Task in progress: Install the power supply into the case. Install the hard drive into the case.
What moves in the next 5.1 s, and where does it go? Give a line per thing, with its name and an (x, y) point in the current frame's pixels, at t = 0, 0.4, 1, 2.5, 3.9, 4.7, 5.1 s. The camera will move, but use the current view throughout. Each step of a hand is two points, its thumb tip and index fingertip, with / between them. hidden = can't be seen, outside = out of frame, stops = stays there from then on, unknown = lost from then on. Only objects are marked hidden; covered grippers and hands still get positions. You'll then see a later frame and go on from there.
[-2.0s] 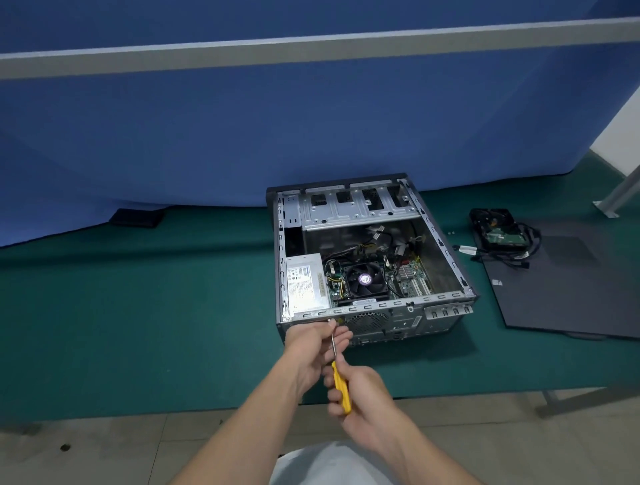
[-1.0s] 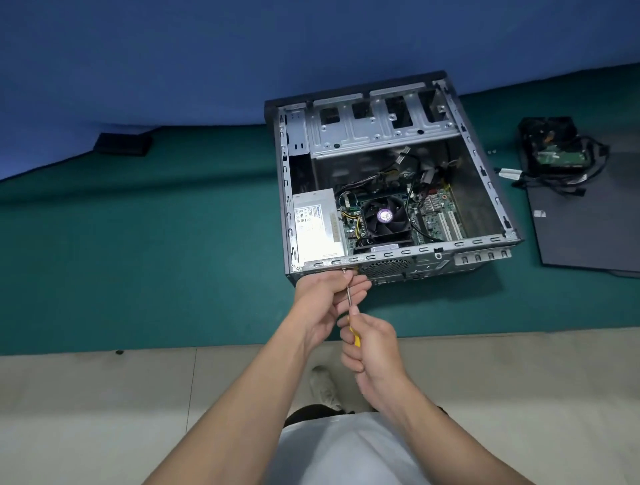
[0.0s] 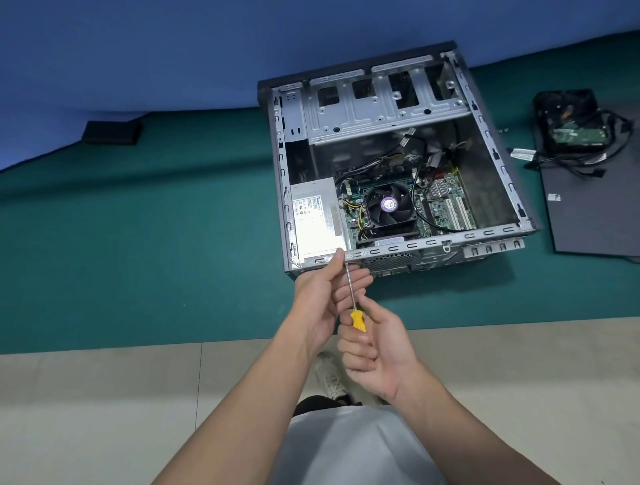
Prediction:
yellow-handled screwdriver: (357, 315) (354, 301) (357, 314) (358, 311) (548, 196) (517, 210) (517, 210)
hard drive with green circuit board: (571, 122) (571, 122) (571, 122) (571, 122) (571, 122) (572, 103) (552, 129)
left hand: (347, 250)/(360, 269) (347, 252)/(359, 269) (357, 275)/(358, 274) (360, 274)/(360, 274) (550, 159)/(520, 117) (487, 134)/(484, 128) (484, 146)/(485, 136)
right hand: (353, 293)/(350, 319) (354, 299)/(349, 327) (345, 313)/(345, 328) (353, 302)/(356, 321) (549, 191)/(548, 204) (562, 111)/(578, 104) (528, 121)/(579, 100)

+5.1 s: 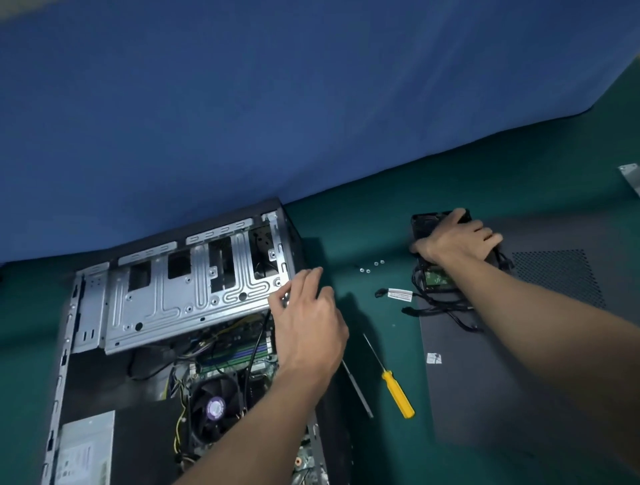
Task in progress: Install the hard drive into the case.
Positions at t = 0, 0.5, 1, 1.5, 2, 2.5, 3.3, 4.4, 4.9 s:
hard drive with green circuit board: (440, 250) (441, 232) (386, 243) (352, 244) (305, 218) (14, 247) outside (78, 315) outside
black SATA power cable: (440, 304) (440, 304) (440, 304) (449, 287) (490, 378) hidden outside (213, 386) outside
left hand: (324, 323)/(325, 310) (387, 302)/(360, 252) (394, 265)/(388, 246) (374, 263)/(355, 253) (343, 232)/(334, 225) outside/(124, 224) outside (108, 318)/(105, 304) outside
right hand: (406, 250)/(460, 220) (407, 245)/(493, 154) (461, 218)/(480, 201) (462, 294)/(463, 294) (500, 246)/(472, 253) unknown

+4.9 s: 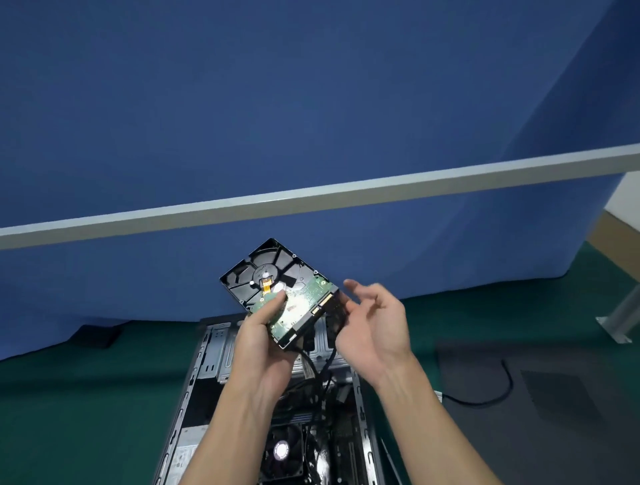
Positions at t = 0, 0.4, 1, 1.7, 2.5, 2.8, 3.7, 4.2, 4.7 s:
hard drive with green circuit board: (279, 291) (237, 287) (216, 292) (211, 279) (221, 279) (235, 286) (360, 323) (341, 327) (293, 316)
black SATA power cable: (322, 375) (298, 386) (295, 447) (264, 456) (281, 449) (288, 429) (425, 396) (403, 396) (363, 386)
black SATA data cable with white tag: (485, 402) (485, 402) (485, 402) (485, 402) (485, 402) (485, 402) (497, 397) (491, 420) (416, 390)
left hand: (294, 295)/(296, 295) (253, 288)/(260, 286) (238, 303)/(242, 296) (228, 285)/(230, 275) (246, 286)/(239, 276) (262, 293)/(254, 288) (381, 327)/(364, 323) (361, 328)/(346, 325) (315, 317)/(295, 316)
right hand: (345, 288)/(338, 283) (301, 322)/(304, 304) (297, 323)/(284, 349) (281, 321)/(271, 347) (295, 308)/(286, 336) (302, 309)/(295, 335) (440, 385)/(439, 384) (415, 383)/(414, 381) (380, 314)/(372, 334)

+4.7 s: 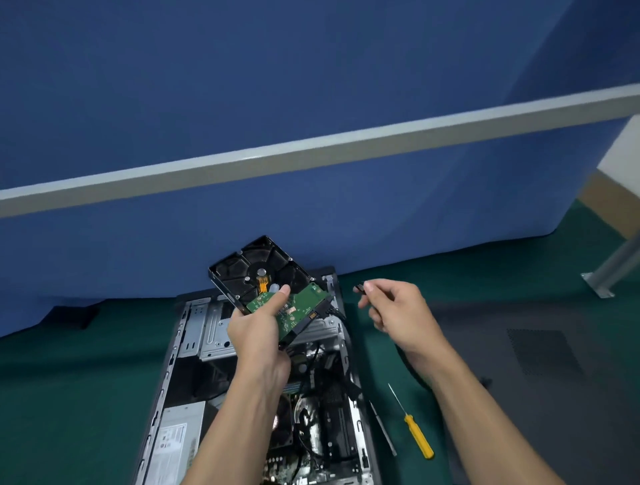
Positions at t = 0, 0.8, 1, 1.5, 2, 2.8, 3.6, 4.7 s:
hard drive with green circuit board: (271, 290) (133, 258) (126, 257) (129, 256) (141, 278) (219, 326) (291, 387) (314, 370)
black SATA power cable: (348, 360) (121, 307) (100, 306) (110, 292) (147, 298) (262, 423) (307, 445) (308, 416)
black SATA data cable with white tag: (405, 360) (121, 317) (118, 309) (124, 295) (157, 308) (277, 385) (313, 449) (314, 425)
left hand: (295, 289)/(273, 290) (146, 254)/(136, 272) (140, 254)/(127, 271) (147, 253)/(135, 271) (164, 273)/(165, 278) (238, 331)/(220, 334) (310, 401)/(301, 401) (323, 362)/(309, 358)
right hand: (365, 282)/(358, 304) (183, 293)/(169, 312) (181, 284)/(169, 309) (185, 273)/(172, 311) (193, 288)/(188, 311) (279, 386)/(284, 389) (342, 354)/(354, 344) (342, 350)/(351, 344)

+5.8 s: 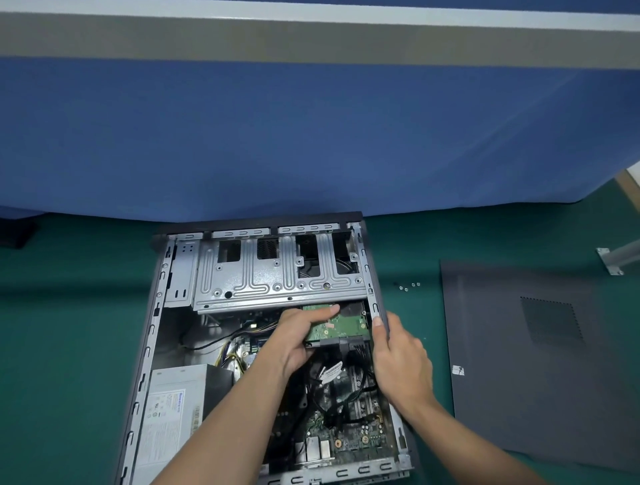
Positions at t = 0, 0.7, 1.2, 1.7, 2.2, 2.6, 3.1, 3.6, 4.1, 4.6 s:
hard drive with green circuit board: (336, 320) (329, 284) (318, 272) stops
black SATA data cable with white tag: (330, 378) (337, 361) (333, 350) (340, 363) (335, 348) (323, 348) (331, 362) (344, 398) (370, 345) (338, 317)
left hand: (343, 312)/(339, 315) (339, 318)/(341, 311) (335, 364)/(319, 353) (342, 360)/(340, 367) (237, 385)/(231, 344) (235, 391)/(228, 356) (322, 393)/(316, 399) (360, 361)/(352, 379) (382, 328)/(374, 343) (346, 369)/(332, 371)
right hand: (377, 317)/(379, 308) (378, 316)/(377, 323) (379, 324)/(395, 310) (344, 415)/(340, 372) (344, 422)/(333, 407) (330, 337)/(336, 342) (334, 344)/(331, 337) (344, 370)/(322, 383) (360, 372)/(367, 388) (331, 329)/(338, 346)

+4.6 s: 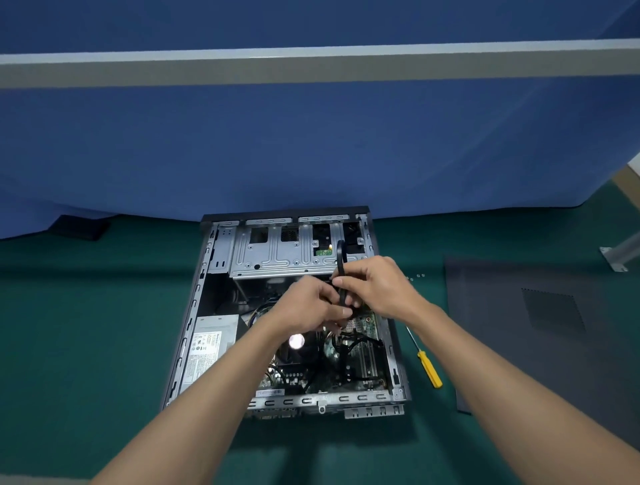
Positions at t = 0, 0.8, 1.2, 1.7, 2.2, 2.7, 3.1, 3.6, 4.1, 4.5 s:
black SATA data cable with white tag: (341, 270) (351, 316) (355, 318) (351, 320) (353, 318) (351, 322) (350, 324) (350, 324) (354, 324) (361, 322)
left hand: (347, 312)/(336, 316) (344, 318)/(348, 323) (343, 318)/(346, 322) (343, 310)/(343, 306) (340, 308)/(343, 312) (336, 306)/(339, 309) (336, 307)/(339, 312) (341, 305)/(337, 307) (336, 300)/(332, 312) (342, 301)/(350, 300)
right hand: (335, 277)/(340, 290) (367, 350)/(363, 350) (363, 344)/(367, 352) (362, 340)/(367, 352) (362, 341)/(367, 352) (363, 342)/(369, 353) (363, 342)/(368, 351) (363, 338)/(367, 350) (348, 340)/(367, 345) (343, 338)/(362, 343)

